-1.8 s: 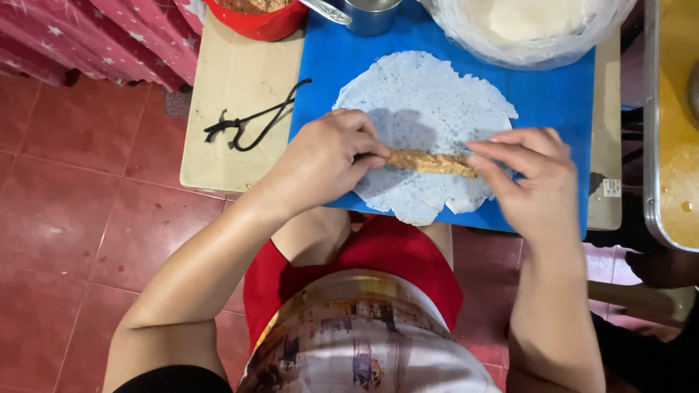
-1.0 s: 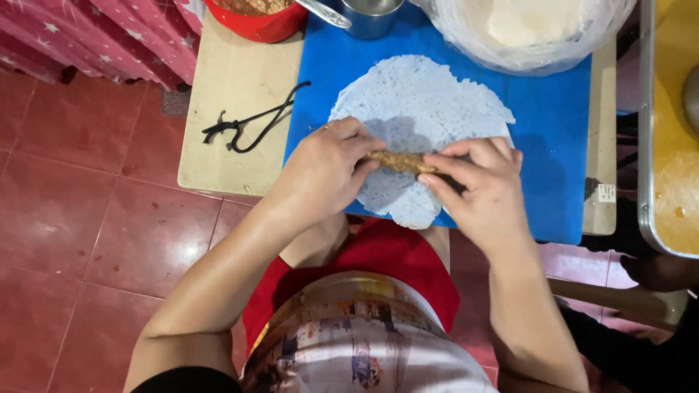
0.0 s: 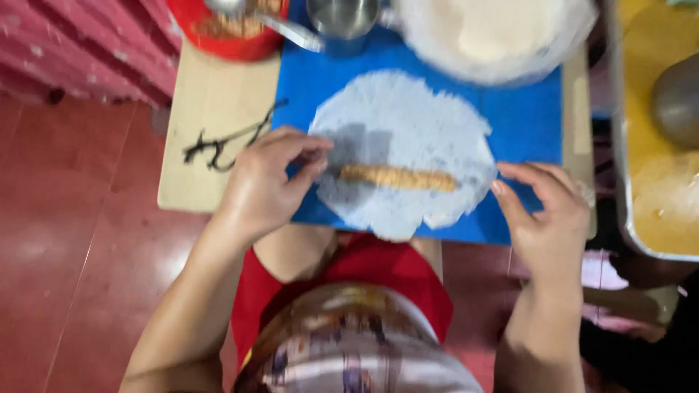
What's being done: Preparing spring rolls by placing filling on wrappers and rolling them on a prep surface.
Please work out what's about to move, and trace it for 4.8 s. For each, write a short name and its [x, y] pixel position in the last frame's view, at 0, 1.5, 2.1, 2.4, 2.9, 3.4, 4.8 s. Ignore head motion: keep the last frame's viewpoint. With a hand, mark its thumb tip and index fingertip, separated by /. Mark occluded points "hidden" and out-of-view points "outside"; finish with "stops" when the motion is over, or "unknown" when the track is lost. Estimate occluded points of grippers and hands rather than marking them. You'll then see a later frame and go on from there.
spring roll wrapper with filling: [401, 156] [396, 160] [395, 159] [396, 158] [396, 160] [399, 144] [399, 137]
left hand: [326, 163]/[332, 146] [361, 216]/[358, 211] [349, 218]/[346, 203] [356, 208]/[354, 209] [343, 212]/[347, 202] [342, 157]/[345, 152] [331, 175]/[333, 151]
right hand: [492, 182]/[498, 168] [446, 225]/[447, 207] [439, 229]/[439, 213] [443, 216]/[443, 213] [443, 220]/[442, 216] [465, 158]/[465, 159] [467, 174]/[464, 159]

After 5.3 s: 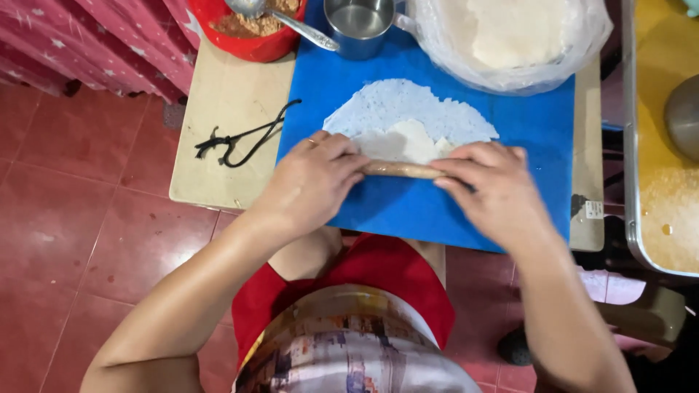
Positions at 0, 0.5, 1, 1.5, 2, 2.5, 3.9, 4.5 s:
left hand: [367, 172]/[364, 168] [322, 179]/[317, 160] [334, 166]/[326, 166] [362, 160]/[362, 141] [361, 161]/[367, 163] [366, 148]/[378, 150] [361, 153]/[366, 151] [358, 155]/[361, 154]
right hand: [437, 183]/[437, 171] [501, 195]/[505, 178] [496, 178]/[493, 176] [477, 173]/[494, 155] [457, 180]/[458, 170] [465, 168]/[455, 161] [469, 169]/[461, 159] [466, 176]/[462, 159]

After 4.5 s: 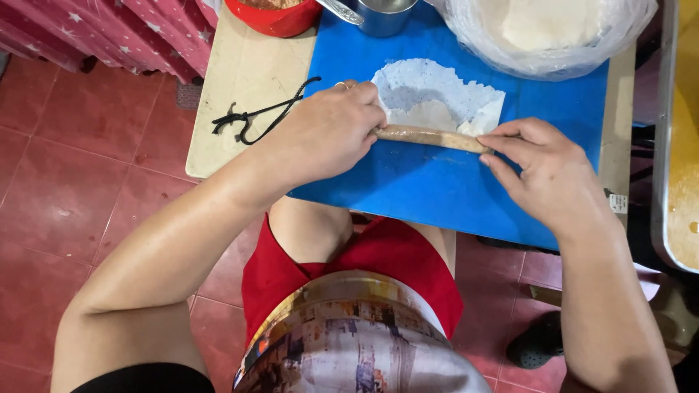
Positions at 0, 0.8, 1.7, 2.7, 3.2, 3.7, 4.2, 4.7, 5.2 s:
spring roll wrapper with filling: [435, 118] [437, 113] [434, 110] [435, 110] [434, 108] [430, 105] [432, 100] [433, 107] [436, 125]
left hand: [374, 133]/[377, 132] [374, 138]/[382, 128] [373, 134]/[389, 123] [383, 129]/[392, 119] [379, 110]/[384, 116] [375, 104]/[378, 115] [376, 97]/[383, 97] [392, 129]/[403, 117] [396, 167]/[399, 153]
right hand: [484, 159]/[481, 141] [483, 151]/[484, 134] [483, 142]/[479, 131] [491, 138]/[479, 126] [491, 131]/[481, 123] [485, 133]/[473, 121] [486, 117]/[478, 105] [457, 139]/[470, 114] [405, 159]/[475, 112]

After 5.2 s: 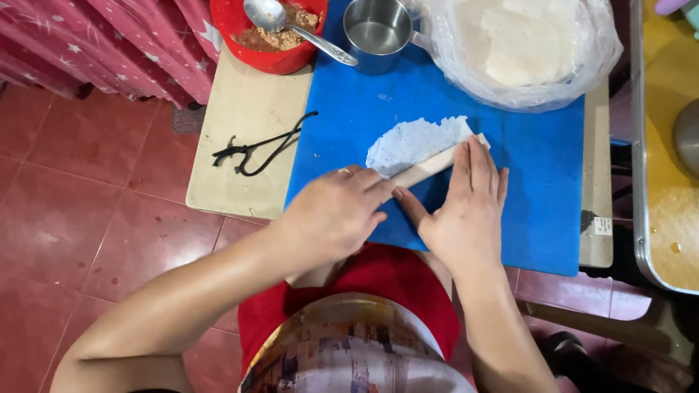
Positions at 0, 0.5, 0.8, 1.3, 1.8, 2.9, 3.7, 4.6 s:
left hand: [387, 201]/[390, 187] [435, 54]/[375, 67] [434, 59]/[376, 71] [388, 141]/[412, 128] [407, 206]/[410, 130] [429, 59]/[414, 55] [478, 169]/[473, 116] [389, 209]/[393, 147]

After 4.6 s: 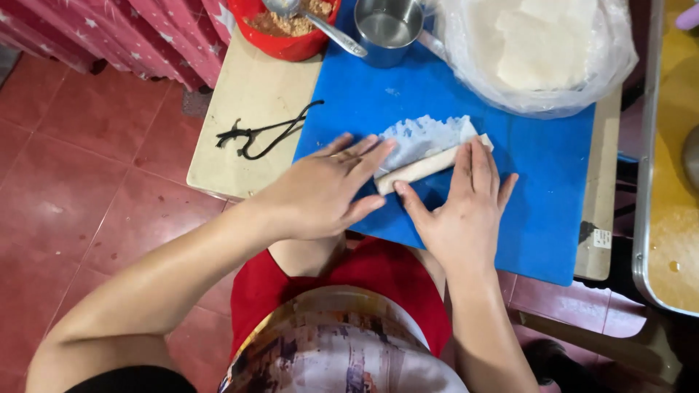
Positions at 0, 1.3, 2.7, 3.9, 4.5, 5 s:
spring roll wrapper with filling: [429, 159] [448, 163] [416, 159] [419, 160] [422, 154] [421, 147]
left hand: [386, 200]/[395, 138] [475, 190]/[501, 110] [383, 185]/[372, 183] [374, 170]/[365, 175] [380, 174]/[378, 169] [374, 161]/[372, 155]
right hand: [398, 186]/[466, 146] [403, 185]/[469, 139] [393, 184]/[460, 137] [478, 149]/[456, 142] [468, 144]/[461, 138] [463, 143]/[460, 134]

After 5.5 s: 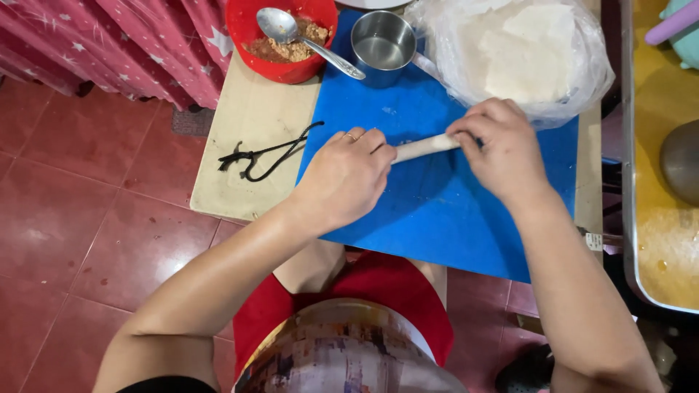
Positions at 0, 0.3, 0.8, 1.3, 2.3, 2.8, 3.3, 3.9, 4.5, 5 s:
spring roll wrapper with filling: [419, 147] [418, 141] [442, 125] [469, 121] [494, 122] [512, 120] [510, 113] [418, 7] outside outside
left hand: [383, 166]/[388, 159] [379, 154]/[384, 146] [413, 143]/[420, 129] [468, 126]/[476, 102] [520, 159]/[544, 83] [501, 191]/[537, 107] [460, 141]/[477, 108] outside outside outside
right hand: [454, 135]/[453, 126] [460, 151]/[452, 129] [461, 128]/[473, 112] [494, 131]/[491, 106] [491, 129]/[492, 106] [492, 127]/[489, 107] [508, 119]/[509, 99] [511, 133]/[500, 100] [510, 147]/[490, 124] [514, 145]/[489, 122]

